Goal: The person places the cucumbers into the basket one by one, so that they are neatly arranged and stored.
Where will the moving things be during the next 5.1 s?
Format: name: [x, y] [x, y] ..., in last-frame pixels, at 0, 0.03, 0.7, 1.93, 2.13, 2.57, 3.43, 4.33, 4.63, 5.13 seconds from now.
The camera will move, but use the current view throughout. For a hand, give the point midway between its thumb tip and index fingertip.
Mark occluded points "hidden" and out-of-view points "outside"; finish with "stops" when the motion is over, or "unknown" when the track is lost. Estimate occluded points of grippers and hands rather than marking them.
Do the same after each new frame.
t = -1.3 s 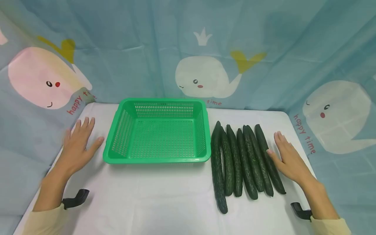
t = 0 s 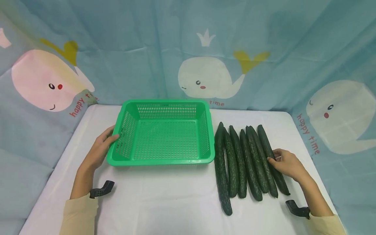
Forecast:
dark green cucumber: [272, 160] [272, 160] [269, 153] [197, 127] [185, 126] [165, 132] [166, 155] stops
right hand: [269, 156] [269, 156] [266, 149] [201, 132] [190, 130] [167, 134] [169, 137] [209, 134] [219, 136] [235, 140]

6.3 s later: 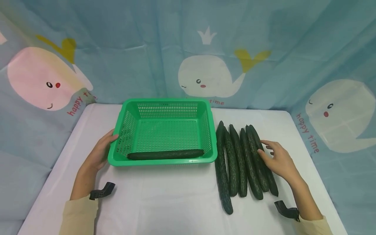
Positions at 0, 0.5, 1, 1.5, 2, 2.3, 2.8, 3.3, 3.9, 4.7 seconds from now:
dark green cucumber: [264, 161] [264, 161] [266, 161] [266, 162] [266, 161] [266, 161] [263, 149] [248, 139] [218, 131] [185, 126]
right hand: [258, 147] [260, 151] [262, 156] [261, 155] [263, 157] [264, 156] [261, 148] [248, 139] [222, 134] [190, 127]

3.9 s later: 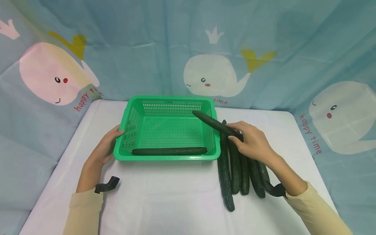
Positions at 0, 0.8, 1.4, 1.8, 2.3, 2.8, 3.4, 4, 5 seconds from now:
dark green cucumber: [224, 129] [191, 123] [174, 125] [166, 128] [174, 136] stops
right hand: [226, 132] [195, 125] [177, 126] [169, 128] [170, 124] [179, 128] [194, 128] [218, 132] [249, 136]

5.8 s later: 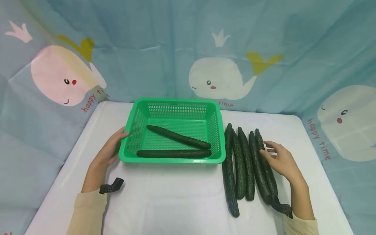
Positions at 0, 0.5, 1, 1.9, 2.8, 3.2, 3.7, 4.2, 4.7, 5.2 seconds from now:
dark green cucumber: [266, 163] [266, 163] [266, 162] [270, 163] [270, 156] [261, 149] [240, 140] [217, 134] [197, 131] [177, 135]
right hand: [260, 147] [262, 154] [262, 155] [263, 155] [261, 148] [253, 143] [233, 139] [211, 135] [191, 132] [171, 134]

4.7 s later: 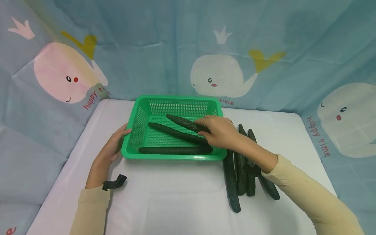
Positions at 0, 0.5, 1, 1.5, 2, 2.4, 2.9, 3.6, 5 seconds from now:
dark green cucumber: [199, 129] [178, 132] [171, 137] [178, 142] stops
right hand: [193, 129] [172, 132] [162, 133] [175, 132] [193, 127] [204, 128] [218, 132] [240, 141] [254, 153]

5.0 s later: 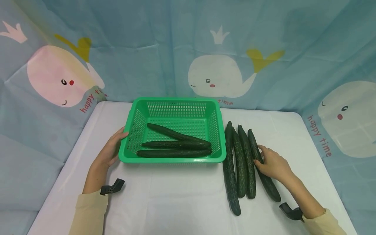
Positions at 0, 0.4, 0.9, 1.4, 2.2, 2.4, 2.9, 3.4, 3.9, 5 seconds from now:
dark green cucumber: [261, 166] [266, 167] [270, 165] [273, 165] [271, 159] [267, 154] [252, 144] [234, 134] [215, 130] [180, 125]
right hand: [254, 154] [258, 156] [262, 158] [266, 161] [266, 156] [263, 152] [249, 144] [234, 136] [215, 130] [176, 125]

